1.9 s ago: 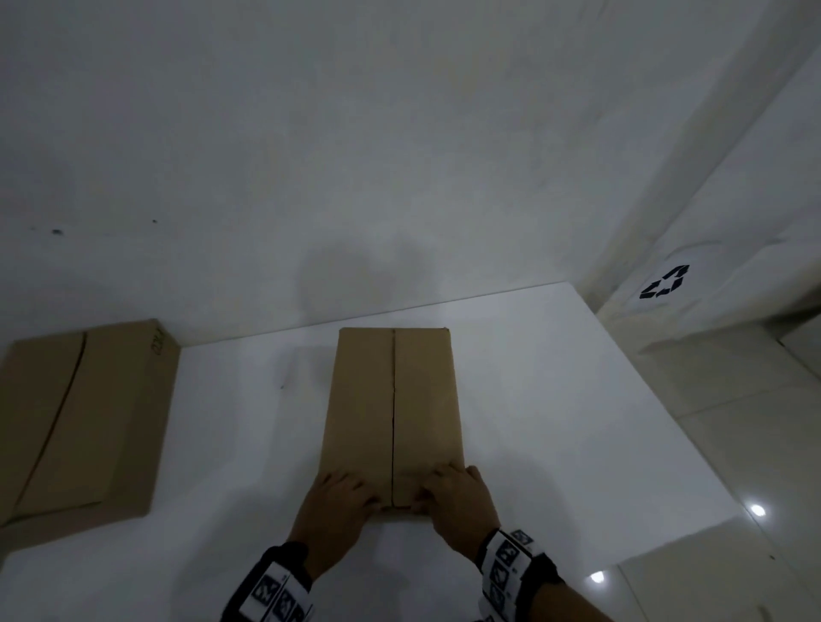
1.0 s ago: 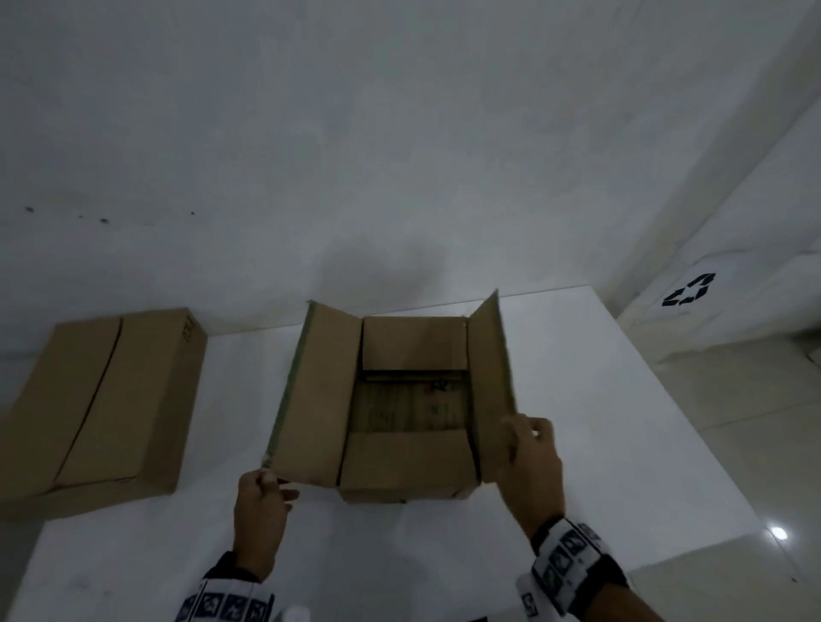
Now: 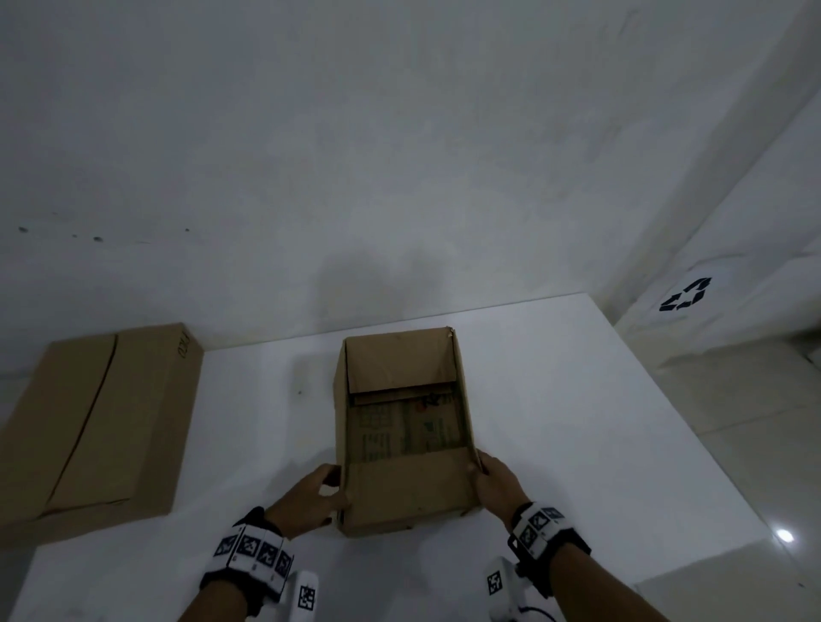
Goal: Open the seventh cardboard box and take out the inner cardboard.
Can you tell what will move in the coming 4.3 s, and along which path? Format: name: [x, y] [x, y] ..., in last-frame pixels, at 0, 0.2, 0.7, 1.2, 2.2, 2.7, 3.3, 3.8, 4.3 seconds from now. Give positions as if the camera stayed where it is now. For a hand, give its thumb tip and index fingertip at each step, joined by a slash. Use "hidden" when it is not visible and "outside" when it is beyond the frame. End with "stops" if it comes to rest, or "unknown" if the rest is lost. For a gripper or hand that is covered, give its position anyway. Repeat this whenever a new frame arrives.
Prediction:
brown cardboard box: [405, 430] [399, 438] [393, 474] [422, 481] [426, 475] [423, 468] [428, 479] [436, 476] [464, 458]
left hand: [355, 493]/[353, 478] [344, 499]/[333, 468] [345, 527]/[351, 511] [413, 571]/[404, 541] [341, 456]/[355, 451] [320, 446]/[300, 413] [333, 453]/[334, 441] [363, 370]/[353, 379] [347, 345]/[354, 360]
right hand: [470, 466]/[460, 457] [480, 456]/[466, 446] [476, 450]/[469, 424] [477, 463]/[471, 429] [507, 475]/[505, 485] [514, 433]/[540, 438] [520, 454]/[525, 449] [545, 469]/[550, 447] [397, 423]/[406, 413]

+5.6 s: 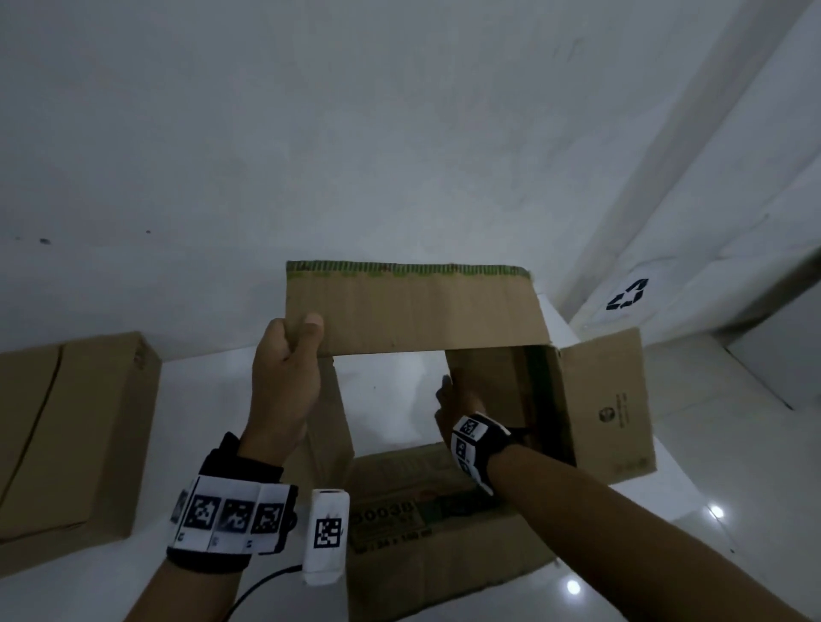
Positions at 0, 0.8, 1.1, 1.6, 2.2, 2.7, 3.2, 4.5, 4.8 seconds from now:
brown cardboard box: [443, 436] [392, 437] [407, 424] [392, 422] [387, 467] [386, 463] [388, 460] [395, 466] [388, 466]
left hand: [310, 313]/[309, 346] [257, 333]/[266, 345] [289, 339]/[300, 339] [287, 407]/[284, 393] [232, 592]/[276, 552] [317, 524]/[278, 466] [317, 524]/[279, 465] [311, 523]/[283, 463] [319, 495]/[282, 449]
right hand: [448, 433]/[433, 400] [487, 382]/[499, 343] [529, 366]/[533, 346] [491, 353]/[485, 313] [451, 514]/[433, 501] [336, 519]/[334, 475] [354, 517]/[360, 457] [461, 459]/[478, 411] [480, 468]/[495, 436]

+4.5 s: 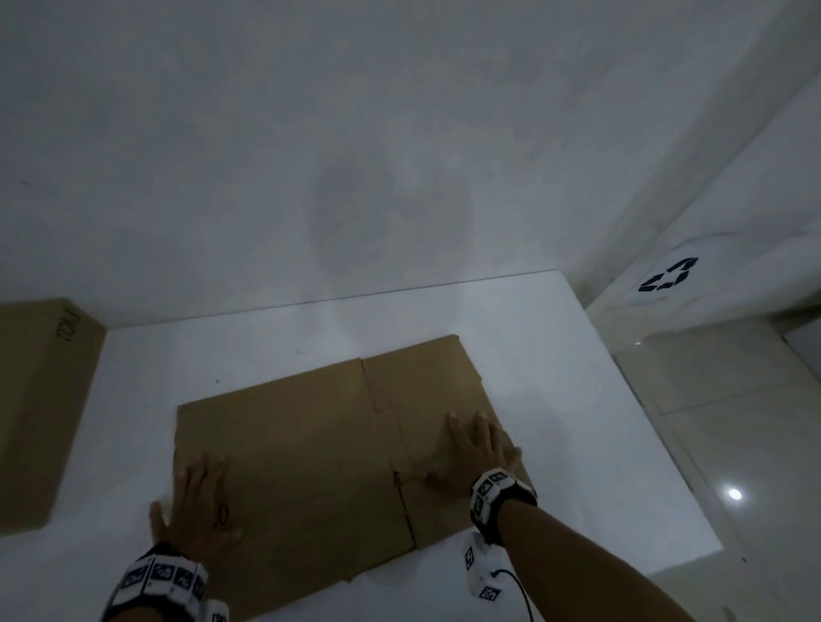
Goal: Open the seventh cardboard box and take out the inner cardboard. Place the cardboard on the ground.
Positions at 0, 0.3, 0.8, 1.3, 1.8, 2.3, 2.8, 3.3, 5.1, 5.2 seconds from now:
brown cardboard box: [344, 472] [331, 476] [323, 474] [360, 507] [708, 604] outside outside [750, 426] outside outside
left hand: [244, 527]/[219, 458] [251, 500]/[219, 442] [290, 421]/[267, 384] [296, 414]/[286, 413] [504, 480]/[498, 483] [699, 463]/[692, 469] [754, 412]/[749, 417] [668, 460]/[670, 459] unknown
right hand: [420, 473]/[452, 414] [442, 485]/[469, 446] [375, 562]/[408, 566] [412, 545]/[417, 540] [697, 617]/[689, 602] outside outside [756, 446]/[746, 442] unknown

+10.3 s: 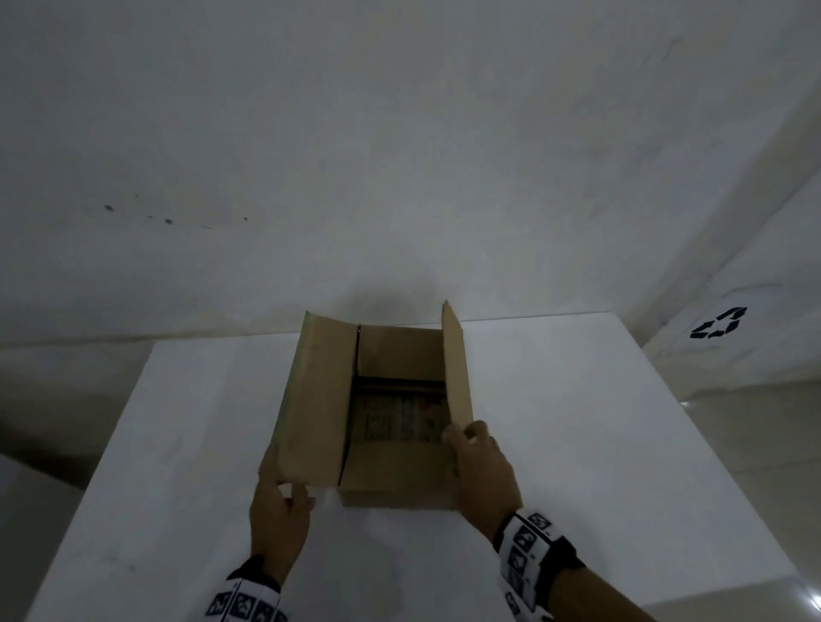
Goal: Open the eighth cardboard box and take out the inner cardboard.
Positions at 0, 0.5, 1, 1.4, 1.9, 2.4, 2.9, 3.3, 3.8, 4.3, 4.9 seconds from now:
brown cardboard box: [395, 415] [415, 417] [407, 441] [393, 471] [414, 475] [413, 480] [415, 485] [417, 489] [429, 480] [448, 478] [476, 464]
left hand: [297, 477]/[270, 442] [359, 458]/[344, 436] [336, 502]/[342, 479] [344, 522]/[352, 514] [393, 496]/[379, 491] [372, 489]/[368, 476] [289, 448]/[287, 425] [334, 457]/[324, 450] [350, 427]/[317, 406] [374, 387]/[374, 387] [360, 363]/[363, 368]
right hand: [458, 466]/[446, 441] [475, 452]/[496, 442] [489, 462]/[487, 444] [483, 438]/[478, 414] [458, 478]/[456, 481] [463, 508]/[453, 487] [542, 473]/[541, 456] [511, 481]/[516, 479] [535, 474]/[530, 456] [533, 476]/[550, 450] [401, 433]/[404, 432]

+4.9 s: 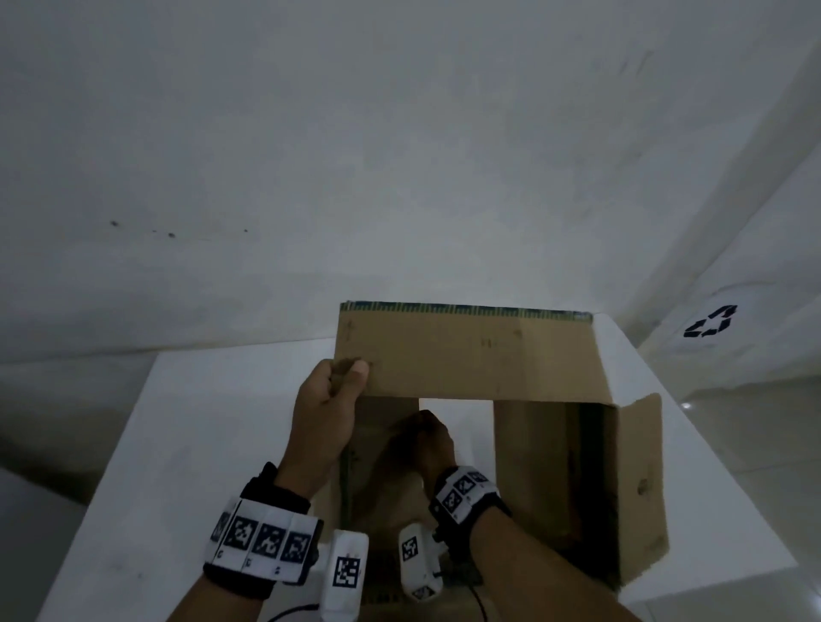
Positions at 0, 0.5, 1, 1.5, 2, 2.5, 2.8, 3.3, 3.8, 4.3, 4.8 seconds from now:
brown cardboard box: [475, 462] [471, 459] [474, 460] [457, 463] [449, 444] [439, 429] [423, 474] [425, 492] [422, 486] stops
left hand: [359, 362]/[362, 367] [361, 358]/[365, 362] [370, 351]/[374, 354] [347, 353]/[353, 359] [346, 354]/[353, 352] [339, 393]/[337, 393] [301, 496]/[300, 492] [315, 539]/[305, 493] [367, 541]/[327, 466] [372, 531]/[326, 461] [377, 529]/[325, 459]
right hand: [401, 433]/[404, 432] [393, 425]/[399, 408] [486, 460]/[468, 444] [468, 446]/[467, 430] [572, 382]/[583, 383] [553, 383]/[556, 355] [489, 491]/[478, 456] [466, 522]/[459, 501] [389, 546]/[372, 496] [428, 520]/[440, 463] [465, 502]/[476, 456]

